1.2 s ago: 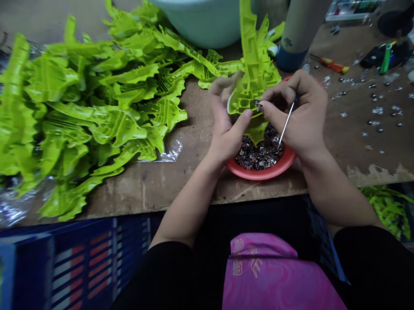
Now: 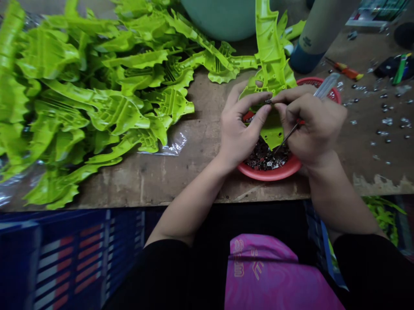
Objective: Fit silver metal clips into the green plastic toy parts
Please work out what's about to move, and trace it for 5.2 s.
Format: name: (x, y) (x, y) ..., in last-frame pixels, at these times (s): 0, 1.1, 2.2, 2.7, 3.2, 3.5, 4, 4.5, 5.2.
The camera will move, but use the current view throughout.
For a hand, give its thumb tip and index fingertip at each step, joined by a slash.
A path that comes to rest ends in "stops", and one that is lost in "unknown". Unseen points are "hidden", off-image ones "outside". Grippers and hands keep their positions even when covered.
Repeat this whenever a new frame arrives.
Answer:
green plastic toy part: (272, 86) (272, 87) (276, 83) (280, 86) (267, 84) (261, 74) (253, 84) (262, 97) (265, 137)
small screwdriver with clear handle: (310, 108) (313, 112) (313, 111) (315, 108) (363, 80) (315, 97) (347, 83) (354, 79) (312, 109)
silver metal clip: (268, 102) (272, 107) (277, 104) (277, 109) hidden hidden hidden hidden hidden
left hand: (272, 111)/(271, 98) (270, 112)/(273, 108) (281, 124)/(275, 99) (282, 122)/(272, 99) (274, 108)/(250, 70) (250, 87)/(245, 76) (251, 99)/(244, 73) (258, 109)/(251, 89) (261, 140)/(280, 110)
right hand: (275, 105)/(287, 123) (274, 103)/(309, 111) (276, 96)/(302, 106) (272, 102)/(308, 105) (326, 61)/(357, 78) (299, 107)/(312, 100) (314, 84)/(335, 87) (313, 81)/(335, 76) (273, 115)/(281, 130)

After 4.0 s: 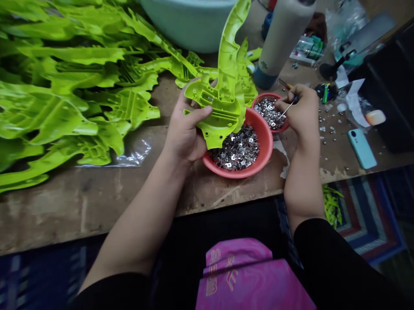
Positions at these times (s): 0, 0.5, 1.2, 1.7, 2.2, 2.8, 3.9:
green plastic toy part: (221, 96) (230, 108) (235, 143) (236, 143) (234, 107) (234, 104) (242, 112)
small screwdriver with clear handle: (294, 101) (297, 98) (270, 120) (266, 122) (252, 120) (238, 118) (250, 130)
left hand: (220, 109)/(212, 86) (226, 118)/(220, 100) (232, 145)/(246, 120) (230, 143)/(246, 119) (226, 117)/(228, 102) (238, 116)/(222, 97) (243, 120)/(233, 108)
right hand: (272, 100)/(287, 103) (271, 97)/(285, 95) (240, 124)/(248, 136) (241, 128)/(253, 138) (276, 92)/(266, 97) (232, 120)/(239, 125) (239, 133)/(246, 111)

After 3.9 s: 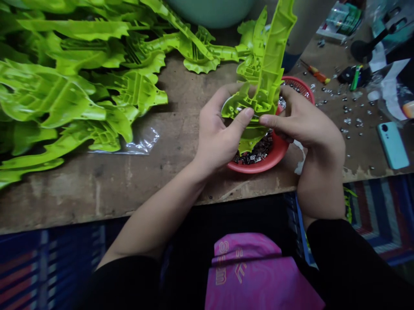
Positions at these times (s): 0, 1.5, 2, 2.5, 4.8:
green plastic toy part: (260, 96) outside (330, 236) hidden hidden
green plastic toy part: (138, 91) (138, 91) (145, 89) (162, 82) (216, 77)
left hand: (263, 104)/(249, 91) (142, 107)/(103, 125) (206, 102)/(169, 92) (175, 210)/(187, 206) (237, 103)/(217, 79)
right hand: (255, 121)/(263, 96) outside/(413, 212) (340, 226)/(339, 228) (355, 208)/(347, 200) (230, 100)/(253, 98)

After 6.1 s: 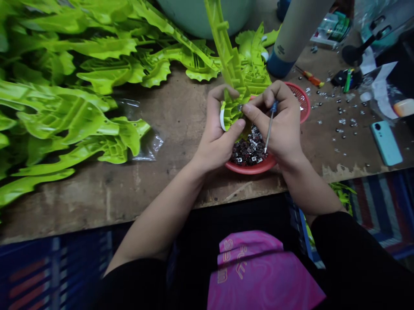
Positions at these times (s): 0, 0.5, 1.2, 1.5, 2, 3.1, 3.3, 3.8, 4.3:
green plastic toy part: (234, 90) (232, 94) (215, 86) (228, 90) (247, 129) (242, 101) (238, 101) (244, 100) (240, 98)
small screwdriver with clear handle: (272, 116) (312, 84) (309, 85) (314, 81) (289, 111) (257, 112) (251, 112) (255, 115) (250, 106)
left hand: (250, 121)/(240, 97) (239, 119)/(222, 84) (199, 88)/(212, 63) (221, 112)/(223, 73) (240, 142)/(256, 108) (236, 116)/(233, 95) (236, 112)/(232, 94) (241, 115)/(235, 100) (235, 116)/(229, 97)
right hand: (241, 105)/(261, 108) (276, 74)/(300, 85) (284, 87)/(302, 86) (288, 77)/(304, 78) (256, 114)/(271, 120) unknown

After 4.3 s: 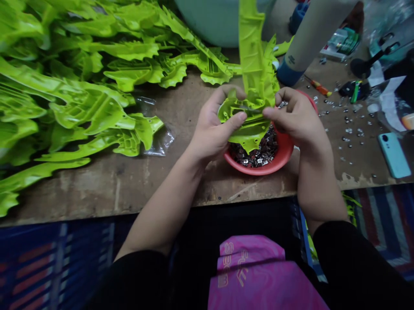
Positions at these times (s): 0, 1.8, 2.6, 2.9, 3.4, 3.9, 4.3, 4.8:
green plastic toy part: hidden hidden (246, 61) (215, 74) (211, 81) (210, 85) (210, 84) (239, 100)
small screwdriver with clear handle: (260, 110) hidden (302, 108) (258, 149) (252, 128) (262, 125) (273, 115) (281, 111)
left hand: (248, 117)/(242, 101) (147, 72)/(136, 79) unknown
right hand: (261, 108)/(274, 106) (410, 262)/(381, 244) (267, 70)/(267, 71) (256, 147)/(247, 144) (256, 139)/(249, 137) (258, 137)/(254, 132) (251, 123)/(253, 115) (245, 108)/(255, 106)

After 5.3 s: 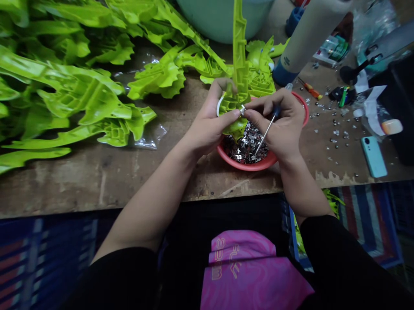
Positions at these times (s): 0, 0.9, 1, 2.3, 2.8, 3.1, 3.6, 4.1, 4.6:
green plastic toy part: (238, 96) (240, 96) (240, 96) (236, 97) (241, 101) (244, 121) (242, 140) (249, 119) (246, 95)
small screwdriver with clear handle: (273, 119) (278, 119) (278, 118) (303, 106) (279, 128) (292, 131) (283, 120) (306, 94) (255, 109)
silver metal clip: hidden hidden hidden (271, 103) (242, 118) (255, 115) hidden hidden hidden
left hand: (246, 117)/(233, 93) (255, 131)/(236, 99) (254, 131)/(236, 98) (240, 107)/(238, 64) (247, 107)/(247, 74) (240, 125)/(257, 97) (239, 122)/(264, 122) (243, 116)/(252, 104) (250, 109)/(239, 89)
right hand: (239, 105)/(247, 106) (248, 106)/(248, 105) (250, 107)/(249, 106) (270, 99)/(295, 98) (244, 122)/(272, 132) (257, 119)/(270, 133) (248, 125)/(259, 141) (304, 102)/(286, 87) (248, 112)/(264, 128)

